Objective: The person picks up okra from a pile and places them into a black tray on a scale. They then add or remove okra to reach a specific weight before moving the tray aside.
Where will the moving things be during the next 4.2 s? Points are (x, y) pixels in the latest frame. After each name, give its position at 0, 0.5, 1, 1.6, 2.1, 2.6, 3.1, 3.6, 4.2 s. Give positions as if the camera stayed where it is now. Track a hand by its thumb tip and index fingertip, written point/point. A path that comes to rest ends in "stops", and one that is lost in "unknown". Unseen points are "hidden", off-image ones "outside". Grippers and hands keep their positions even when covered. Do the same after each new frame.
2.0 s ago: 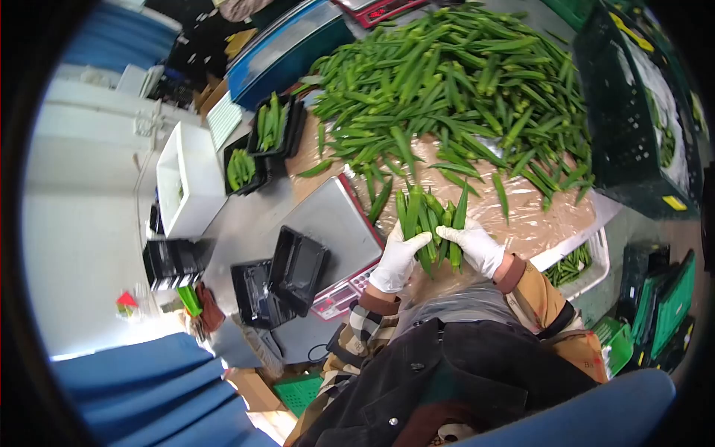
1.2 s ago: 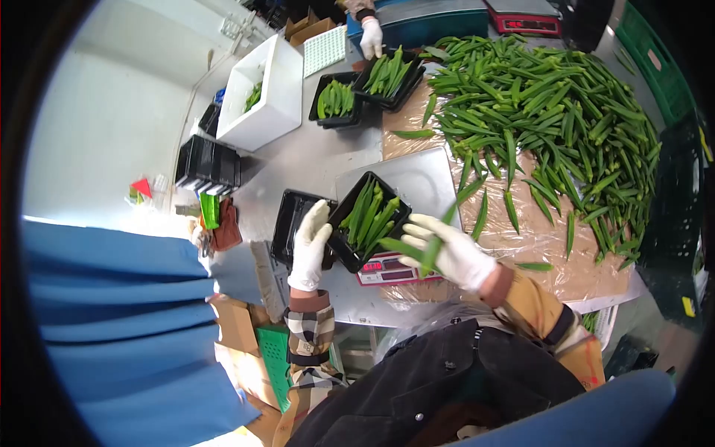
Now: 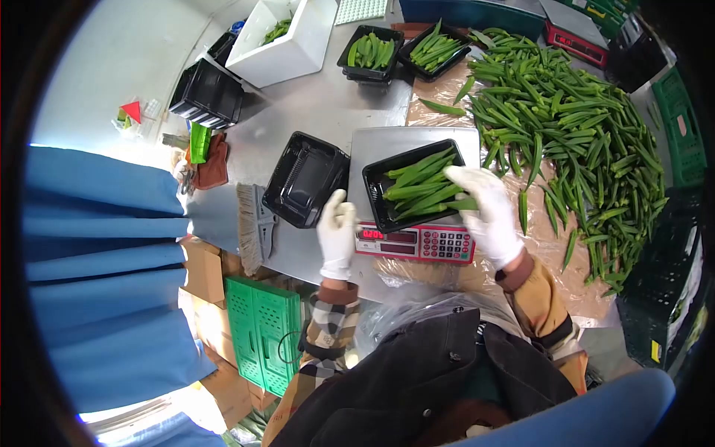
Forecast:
black plastic tray: (418, 186) (419, 185) (436, 170) (434, 46) stops
black plastic tray: (305, 179) (305, 179) (305, 179) (305, 179) (314, 179) (287, 149) (403, 182) stops
bunch of green okra: (422, 186) (422, 186) (440, 169) (431, 45) stops
bunch of green okra: hidden hidden hidden hidden hidden hidden (556, 199) (565, 208) (541, 217)
few green okra pods: (460, 205) (537, 257) (529, 250) (548, 262) (526, 284) (577, 240) hidden hidden hidden
left hand: (351, 206)/(344, 192) (307, 200)/(305, 186) (394, 185)/(393, 177) (397, 71)/(389, 60) (312, 197)/(314, 192) (298, 193)/(293, 187) (508, 176)/(508, 157) (534, 156)/(525, 132) (540, 233)/(547, 200)
right hand: (468, 204)/(454, 173) (518, 257)/(519, 246) (515, 248)/(516, 235) (539, 255)/(540, 245) (525, 290)/(531, 270) (573, 245)/(578, 240) (561, 207)/(588, 186) (569, 224)/(577, 212) (545, 229)/(549, 211)

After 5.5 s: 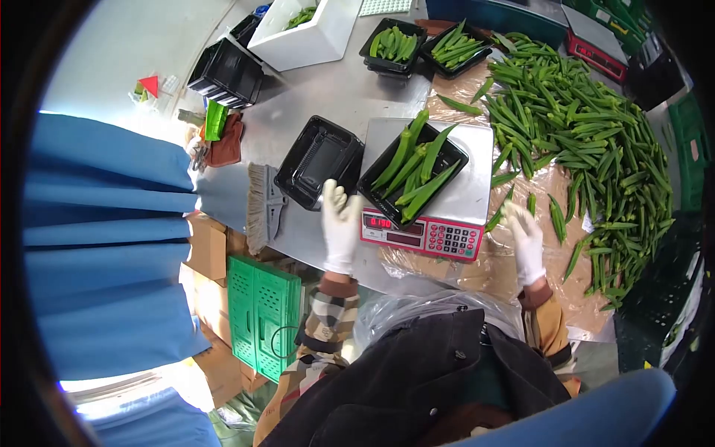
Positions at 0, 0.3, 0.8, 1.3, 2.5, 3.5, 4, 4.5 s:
black plastic tray: (413, 173) (424, 162) (433, 160) (428, 161) (430, 164) (429, 148) (461, 45) (458, 40)
bunch of green okra: (416, 168) (426, 157) (428, 158) (427, 160) (430, 164) (429, 147) (462, 40) (459, 37)
green okra pod: hidden (453, 104) (450, 101) (522, 133) hidden hidden hidden hidden
few green okra pods: hidden hidden hidden hidden (544, 227) (510, 192) (520, 224) (548, 229)
left hand: (358, 198)/(333, 181) (422, 205)/(383, 154) (421, 198)/(390, 141) (395, 181)/(373, 142) (392, 182)/(387, 172) (394, 170)/(399, 167) (448, 64)/(450, 68) (330, 182)/(329, 175)
right hand: (511, 216)/(509, 202) (469, 152)/(462, 120) (477, 123)/(478, 107) (537, 171)/(539, 154) (541, 234)/(546, 230) (504, 198)/(509, 190) (514, 230)/(517, 225) (543, 230)/(551, 226)

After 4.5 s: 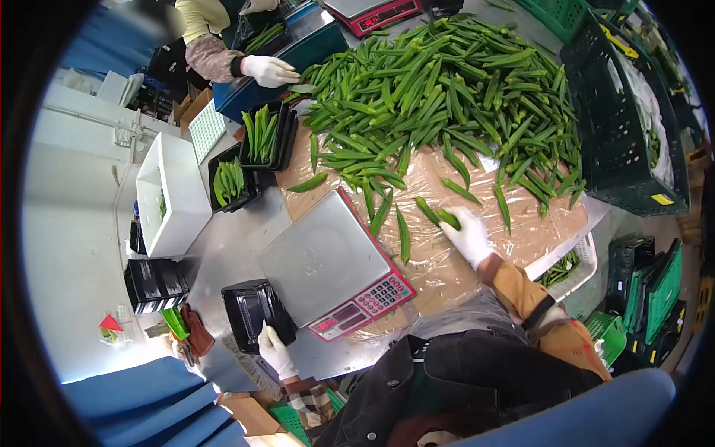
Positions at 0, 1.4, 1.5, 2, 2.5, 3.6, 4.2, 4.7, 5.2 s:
black plastic tray: (256, 315) (290, 267) stops
few green okra pods: (447, 218) (526, 212) (497, 205) (568, 96) (546, 64) (504, 222) (515, 248) stops
left hand: (267, 328)/(264, 322) (368, 256)/(358, 238) (406, 241)/(394, 223) (432, 188)/(426, 167) (498, 56)/(502, 41) (440, 241)/(435, 238) (447, 217)/(450, 211) (400, 199)/(399, 195) (397, 215)/(382, 196)
right hand: (443, 224)/(448, 212) (520, 215)/(526, 205) (494, 215)/(501, 203) (562, 100)/(569, 90) (543, 69)/(549, 62) (503, 232)/(502, 217) (511, 259)/(510, 250) (509, 256)/(507, 246) (507, 256)/(506, 246)

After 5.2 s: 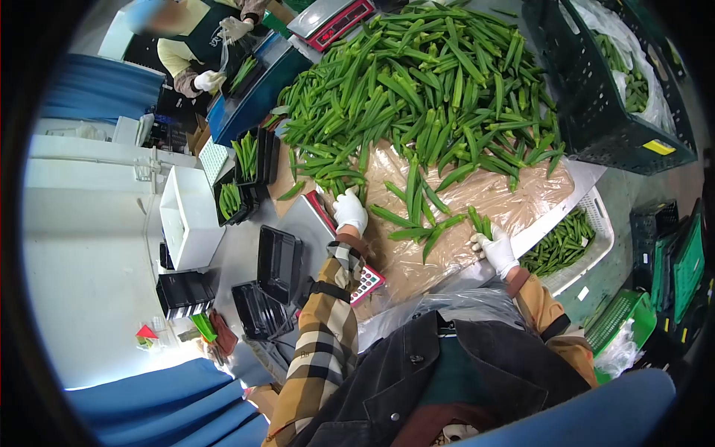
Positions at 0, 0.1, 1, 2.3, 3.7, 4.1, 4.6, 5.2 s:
bunch of green okra: (416, 210) (416, 210) (416, 210) (428, 222) (428, 195) (380, 223) (249, 260) (251, 272)
few green okra pods: (480, 223) (480, 223) (481, 224) (443, 241) hidden hidden hidden hidden
left hand: (364, 209)/(349, 193) (359, 209)/(346, 195) (387, 210)/(369, 201) (403, 241)/(398, 222) (423, 197)/(422, 186) (382, 219)/(375, 205) (245, 252)/(251, 240) (231, 317)/(233, 310)
right hand: (476, 236)/(475, 226) (477, 236)/(475, 226) (477, 236)/(476, 225) (456, 237)/(454, 230) (439, 197)/(442, 194) (389, 220)/(389, 213) (261, 256)/(264, 251) (413, 240)/(409, 234)

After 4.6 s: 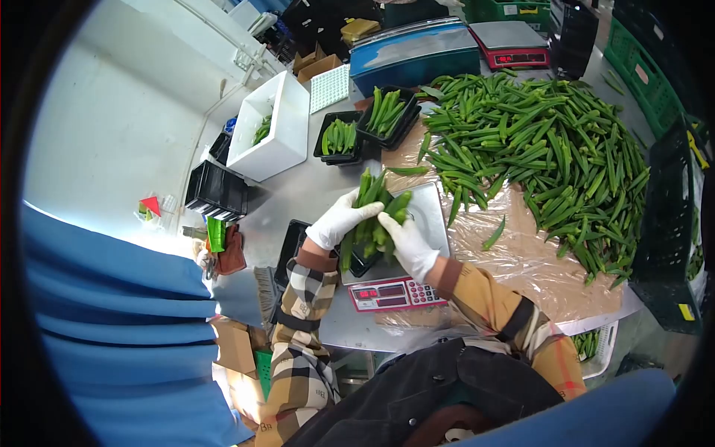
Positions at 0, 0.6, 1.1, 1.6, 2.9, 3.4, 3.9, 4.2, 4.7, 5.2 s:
black plastic tray: (364, 248) (364, 248) (364, 248) (364, 248) (364, 248) (364, 248) (364, 248) (364, 248) (364, 248) (372, 226)
bunch of green okra: (374, 215) (362, 226) (362, 226) (362, 226) (362, 226) (362, 226) (362, 226) (362, 226) (362, 226) (374, 225)
green okra pod: hidden hidden hidden (351, 220) hidden (478, 289) (477, 286) (416, 249) hidden hidden
green okra pod: hidden hidden hidden hidden (363, 209) (363, 209) (362, 208) (316, 234) (462, 274) hidden
left hand: (381, 206)/(383, 196) (288, 254)/(292, 248) (347, 244)/(341, 237) (345, 246)/(341, 239) (361, 235)/(360, 220) (360, 230)/(352, 222) (354, 229)/(348, 220) (316, 251)/(312, 241) (399, 283)/(393, 269) (347, 257)/(342, 251)
right hand: (382, 218)/(380, 212) (505, 281)/(501, 273) (506, 280)/(500, 276) (475, 273)/(470, 267) unknown

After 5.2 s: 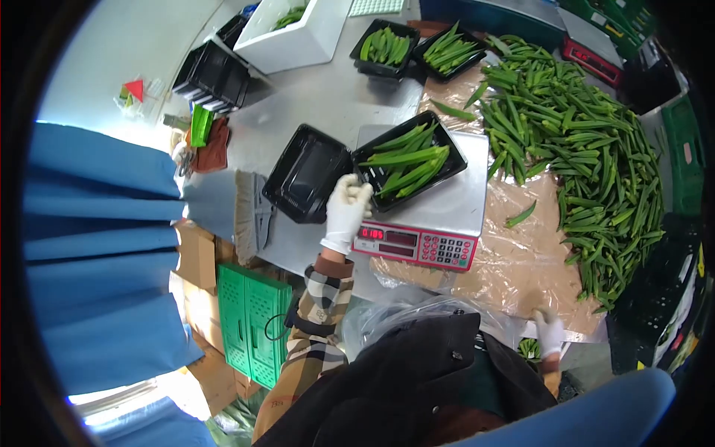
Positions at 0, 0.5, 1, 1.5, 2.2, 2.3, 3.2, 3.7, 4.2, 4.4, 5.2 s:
black plastic tray: (409, 160) (452, 64) (461, 50) stops
black plastic tray: (306, 173) (306, 173) (306, 173) (304, 171) (436, 176) stops
bunch of green okra: (409, 160) (451, 64) (460, 47) stops
bunch of green okra: hidden hidden hidden hidden hidden hidden (524, 225) (555, 236) (543, 228) (539, 251) (530, 255)
left hand: (367, 188)/(361, 179) (427, 83)/(428, 83) (337, 134)/(333, 122) (293, 183)/(292, 179) (560, 221)/(568, 193) (579, 220)/(586, 191) (524, 239)/(527, 218) (547, 249)/(550, 224) (547, 236)/(549, 220) (546, 238)/(549, 233) (525, 231)/(539, 235)
right hand: (535, 315)/(540, 310) (516, 286)/(522, 295) (526, 247)/(532, 236) (541, 250)/(547, 241) (602, 261)/(612, 263) (592, 256)/(606, 255) (619, 224)/(627, 227) (604, 322)/(607, 315) (585, 288)/(590, 282) (573, 303)/(574, 301) (542, 269)/(572, 251)

